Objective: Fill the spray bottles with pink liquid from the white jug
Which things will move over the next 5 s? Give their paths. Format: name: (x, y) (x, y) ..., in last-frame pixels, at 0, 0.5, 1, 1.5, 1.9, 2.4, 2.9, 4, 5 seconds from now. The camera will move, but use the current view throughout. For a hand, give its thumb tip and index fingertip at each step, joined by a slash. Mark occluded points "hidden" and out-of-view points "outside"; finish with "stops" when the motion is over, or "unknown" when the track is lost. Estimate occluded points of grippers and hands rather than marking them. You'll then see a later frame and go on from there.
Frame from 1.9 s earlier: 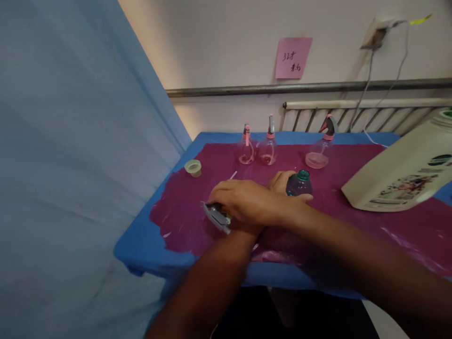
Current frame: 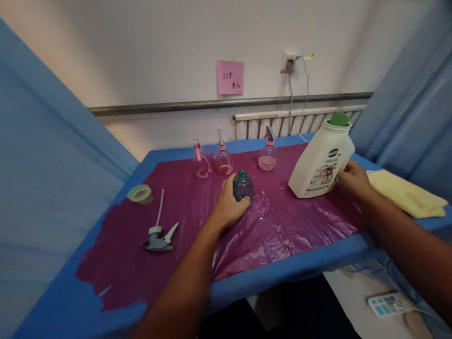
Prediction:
teal spray bottle body: (243, 187) (243, 189) (244, 185) (247, 185) (249, 187) stops
white jug with green spout: (323, 160) (323, 160) (322, 162) (318, 169) (320, 174) (324, 170) (324, 167) (323, 160) (324, 159)
left hand: (247, 199)/(237, 174) (249, 202)/(235, 175) (250, 199)/(239, 174) (249, 200)/(241, 176) (249, 202)/(244, 175) (249, 204)/(248, 176) stops
right hand: (326, 167)/(329, 164) (329, 165)/(330, 163) (336, 161)/(333, 164) (331, 155)/(337, 157) (330, 157)/(335, 156) (332, 150)/(336, 148) (330, 147)/(336, 144) (327, 140)/(331, 137) (326, 139)/(331, 136)

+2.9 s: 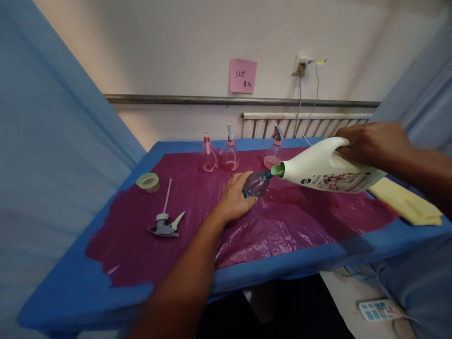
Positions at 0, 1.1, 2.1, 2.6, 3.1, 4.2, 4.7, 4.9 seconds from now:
white jug with green spout: (330, 167) (330, 160) stops
right hand: (335, 150)/(342, 147) (333, 143)/(337, 140) (333, 141)/(338, 139) stops

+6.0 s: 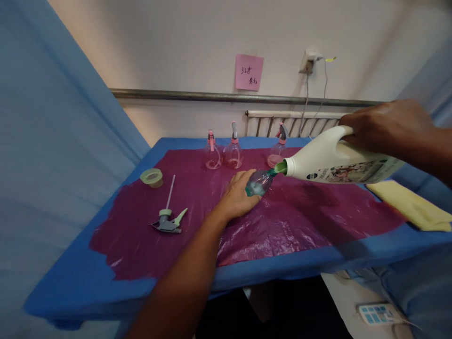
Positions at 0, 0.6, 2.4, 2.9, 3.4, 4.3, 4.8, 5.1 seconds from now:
grey and green spray head: (167, 223) (167, 223) (167, 223) (164, 234) (225, 122) (263, 155) (266, 164) (263, 166)
white jug with green spout: (338, 157) (326, 168) (333, 160) stops
right hand: (340, 138)/(345, 137) (336, 148)/(338, 145) (182, 221)/(170, 220) (166, 219)/(167, 225) (222, 133)/(213, 112) (258, 161)/(259, 156) (261, 169)/(258, 167) (259, 172)/(256, 169)

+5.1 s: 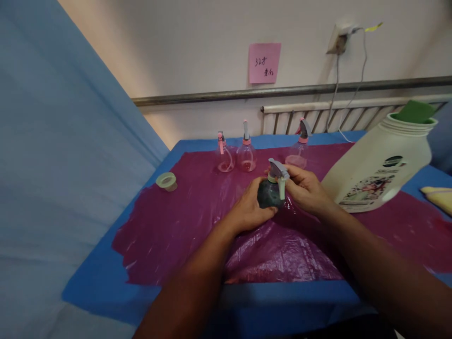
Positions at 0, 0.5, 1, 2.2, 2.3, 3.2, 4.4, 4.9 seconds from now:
left hand: (276, 211)/(270, 182) (276, 209)/(272, 182) (278, 204)/(273, 177) (278, 203)/(274, 173) stops
right hand: (273, 180)/(269, 175) (270, 179)/(273, 174) (273, 177)/(280, 159) (271, 178)/(276, 157) (268, 179)/(275, 157) (269, 182)/(276, 155) (272, 181)/(276, 154) (271, 182)/(279, 157)

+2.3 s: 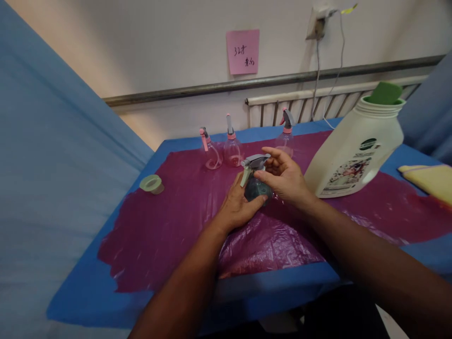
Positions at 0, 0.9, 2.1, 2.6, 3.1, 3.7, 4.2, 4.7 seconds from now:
teal spray bottle body: (257, 188) (256, 190) (257, 188) (258, 188) (259, 192) (257, 165) (256, 154) (257, 149)
grey and green spray head: (254, 164) (254, 163) (254, 163) (254, 164) (257, 161) (261, 130) (261, 123) (260, 121)
left hand: (265, 197)/(259, 168) (265, 196)/(260, 168) (266, 196)/(260, 166) (266, 196)/(260, 167) (256, 198)/(254, 164) (249, 186)/(247, 166) (252, 187)/(252, 171) (252, 187)/(253, 174)
right hand: (253, 174)/(259, 151) (254, 177)/(259, 149) (257, 175)/(259, 148) (256, 176)/(263, 151) (254, 178)/(256, 158) (256, 144)/(258, 124) (257, 135)/(263, 118) (230, 140)/(235, 118)

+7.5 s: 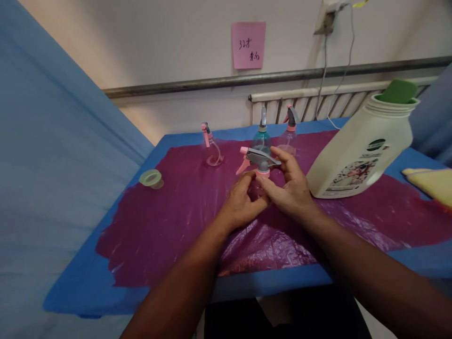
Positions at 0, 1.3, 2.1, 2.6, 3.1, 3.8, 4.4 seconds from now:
white jug with green spout: (362, 148) (362, 148) (362, 148) (362, 148) (356, 156) (358, 167) (352, 172)
clear pink spray bottle body: (257, 188) (266, 188) (263, 176) (259, 181) (259, 183) (257, 182) (261, 183)
grey and pink spray head: (259, 158) (160, 226) (160, 233) stops
left hand: (269, 195)/(265, 178) (278, 196)/(261, 170) (271, 205)/(261, 172) (267, 198)/(254, 170) (265, 202)/(253, 167) (261, 199)/(254, 169) (263, 200)/(260, 167)
right hand: (260, 179)/(270, 146) (181, 219)/(155, 211) (240, 218)/(224, 205) (391, 164)/(413, 149) (363, 156)/(361, 153) (386, 148)/(379, 149) (377, 141)/(371, 140)

